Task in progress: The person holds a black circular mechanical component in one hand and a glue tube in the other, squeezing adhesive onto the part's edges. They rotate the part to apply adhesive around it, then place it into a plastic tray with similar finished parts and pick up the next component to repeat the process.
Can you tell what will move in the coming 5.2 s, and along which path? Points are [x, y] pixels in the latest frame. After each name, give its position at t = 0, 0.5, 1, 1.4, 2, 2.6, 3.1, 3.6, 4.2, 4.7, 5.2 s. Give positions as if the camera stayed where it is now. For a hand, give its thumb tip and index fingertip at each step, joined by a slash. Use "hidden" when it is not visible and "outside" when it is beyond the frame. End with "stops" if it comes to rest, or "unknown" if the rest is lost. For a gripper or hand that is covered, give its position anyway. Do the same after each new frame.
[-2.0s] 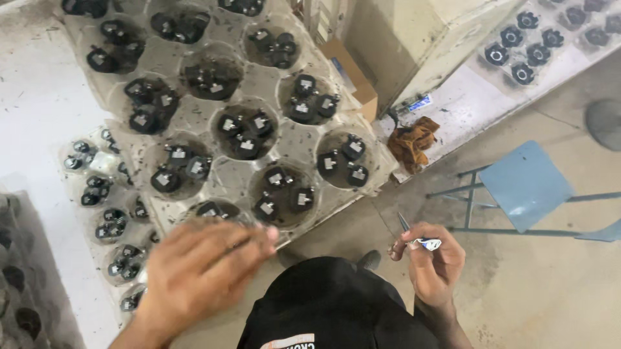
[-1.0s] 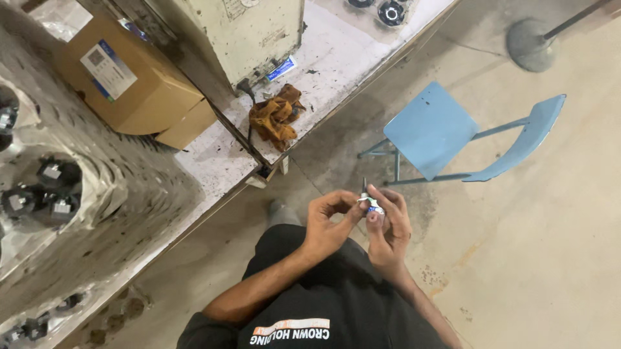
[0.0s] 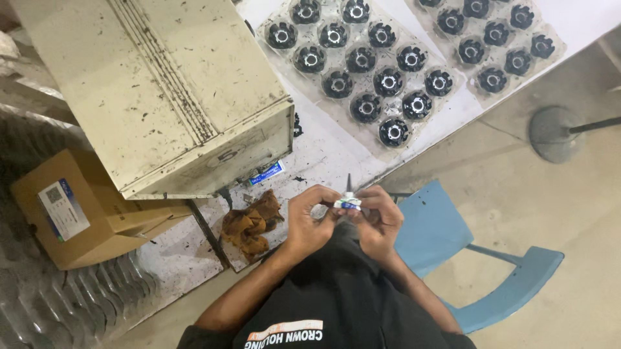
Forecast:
rolled-up flattened glue tube: [348, 201] [332, 171] [346, 151] [358, 135] [369, 135] [449, 94] [441, 88] [482, 84] [478, 98] [479, 102] [468, 98]
black circular stator: [394, 132] [394, 132] [394, 132] [394, 132] [394, 132] [394, 132] [397, 115] [407, 86] [423, 101] [422, 99] [414, 96]
left hand: [338, 206]/[339, 201] [328, 176]/[324, 173] [340, 154]/[337, 151] [357, 142]/[353, 133] [364, 146]/[354, 129] [395, 154]/[386, 144] [412, 130]/[389, 121] [387, 102]/[386, 67] [384, 104]/[409, 80] [384, 103]/[411, 80] [378, 100]/[398, 76]
right hand: [350, 209]/[358, 205] [338, 175]/[341, 166] [351, 153]/[357, 145] [366, 140]/[369, 132] [376, 139]/[381, 131] [456, 90]/[450, 84] [443, 89]/[445, 82] [481, 88]/[477, 83] [471, 105]/[469, 103] [469, 105]/[471, 107] [466, 104]/[459, 104]

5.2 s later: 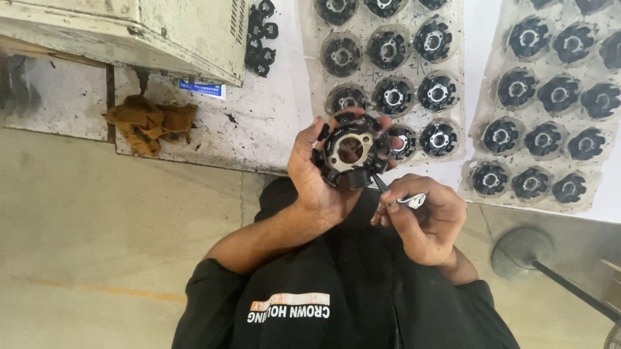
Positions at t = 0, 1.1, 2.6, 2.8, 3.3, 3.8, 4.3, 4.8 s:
rolled-up flattened glue tube: [405, 200] [407, 218] [440, 186] [437, 178] [378, 149] [254, 153] [202, 210] [156, 175]
black circular stator: [350, 150] [368, 170] [348, 146] [355, 151] stops
left hand: [314, 120]/[360, 113] [364, 187]/[385, 145] [349, 122]/[351, 118] [359, 144]/[364, 134] [371, 155]/[376, 143] [255, 154]/[252, 149] [197, 201]/[199, 204] [145, 165]/[146, 168]
right hand: [397, 204]/[391, 198] [400, 214]/[391, 220] [430, 189]/[430, 174] [444, 185]/[430, 167] [384, 160]/[373, 127] [306, 147]/[302, 132] [226, 177]/[222, 169] [231, 179]/[229, 173]

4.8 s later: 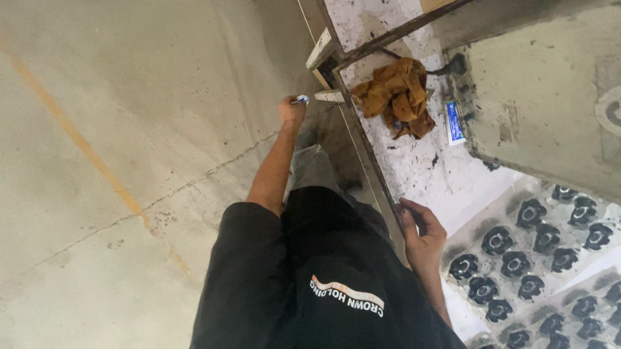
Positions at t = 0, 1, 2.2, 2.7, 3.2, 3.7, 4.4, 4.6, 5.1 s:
full blue and white glue tube: [454, 122] [447, 129] [475, 281] [479, 313] [458, 327] [435, 314] [441, 324] [443, 326] [446, 329]
black circular stator: [497, 239] [497, 239] [497, 239] [497, 247] [481, 267] [488, 295] [492, 330] [491, 327] [500, 331]
left hand: [309, 85]/[300, 83] [282, 147]/[274, 137] [489, 268]/[487, 245] [487, 267]/[491, 248] [476, 273]/[468, 260] [472, 301]/[507, 276] [486, 324]/[499, 320] [485, 319]/[496, 317] [484, 313]/[508, 316]
right hand: [405, 213]/[404, 203] [442, 129]/[458, 127] [471, 291]/[491, 292] [478, 325]/[482, 317] [455, 335]/[463, 332] [434, 320]/[450, 331] [443, 328]/[451, 346] [448, 332]/outside [449, 333]/outside

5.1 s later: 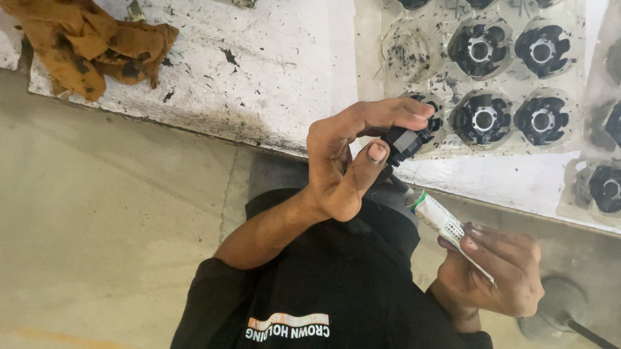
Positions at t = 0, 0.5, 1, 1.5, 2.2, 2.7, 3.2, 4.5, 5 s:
full blue and white glue tube: [441, 219] [440, 220] [448, 220] [441, 218] [468, 213] [550, 242] [547, 233] [451, 231] [449, 231]
black circular stator: [393, 148] [389, 146] [368, 146] [371, 147] [388, 104] [412, 60] [409, 54] stops
black circular stator: [479, 49] [479, 49] [479, 49] [479, 49] [479, 49] [479, 49] [486, 64] [435, 164] [435, 149]
left hand: [378, 149]/[394, 112] [370, 144]/[389, 114] [328, 127]/[362, 118] [334, 127]/[370, 120] [349, 81]/[387, 78] [413, 46]/[419, 33] [502, 91]/[493, 56] [422, 176]/[451, 147] [401, 152]/[431, 137]
right hand: [445, 221]/[470, 241] [438, 223]/[464, 242] [448, 227]/[482, 248] [446, 221]/[469, 242] [472, 221]/[506, 241] [557, 261]/[581, 265] [551, 251]/[556, 237] [461, 233]/[479, 256] [459, 233]/[477, 254]

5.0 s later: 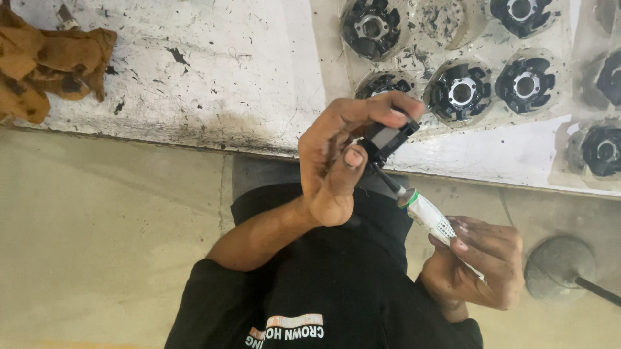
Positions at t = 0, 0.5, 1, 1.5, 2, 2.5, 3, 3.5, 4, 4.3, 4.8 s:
full blue and white glue tube: [430, 217] [441, 217] [438, 216] [483, 220] [545, 242] [554, 238] [467, 223] [435, 236] [428, 230] [429, 230] [447, 234]
black circular stator: [383, 142] [370, 149] [370, 146] [391, 73] [449, 17] stops
black circular stator: [461, 92] [461, 92] [461, 92] [461, 92] [461, 92] [480, 121] [398, 148] [393, 184] [393, 180] [392, 173] [374, 162]
left hand: [353, 147]/[387, 124] [324, 125]/[368, 120] [326, 121]/[373, 113] [352, 50]/[388, 38] [450, 19]/[457, 6] [489, 146]/[470, 118] [358, 173]/[382, 92] [373, 194]/[400, 158] [383, 183]/[408, 156] [377, 175]/[406, 152] [328, 144]/[369, 128]
right hand: [441, 218]/[459, 240] [443, 224]/[473, 244] [443, 217]/[467, 241] [490, 225]/[517, 247] [551, 258]/[571, 265] [562, 257]/[569, 247] [469, 235]/[497, 234] [443, 234]/[470, 258] [444, 230]/[458, 255] [445, 235]/[455, 255] [447, 240]/[476, 257]

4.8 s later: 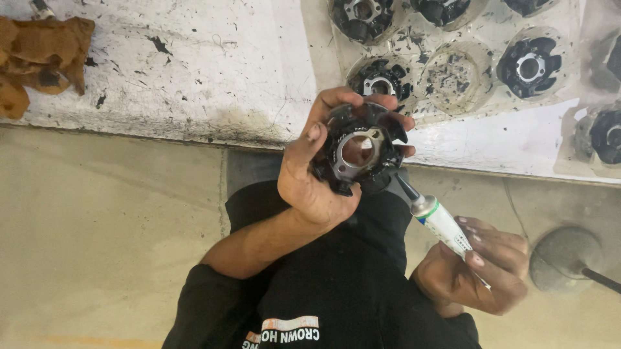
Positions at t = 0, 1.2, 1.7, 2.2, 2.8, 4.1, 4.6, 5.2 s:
full blue and white glue tube: [444, 227] [472, 222] [546, 245] [540, 226] [475, 214] [435, 233] [434, 234] [444, 229]
black circular stator: [358, 150] [382, 113] [462, 84] [457, 74] stops
black circular stator: [530, 67] [530, 67] [530, 67] [537, 67] [414, 137] [386, 180] [369, 171] [376, 164]
left hand: [313, 132]/[356, 114] [342, 91]/[379, 77] [451, 66]/[465, 54] [553, 104]/[543, 56] [393, 156]/[401, 75] [372, 180]/[411, 153] [326, 147]/[375, 138] [339, 134]/[381, 127]
right hand: [444, 233]/[474, 251] [476, 235]/[510, 252] [554, 257]/[575, 267] [546, 245]/[564, 239] [483, 232]/[512, 235] [455, 231]/[465, 262] [442, 235]/[466, 262] [455, 232]/[475, 259]

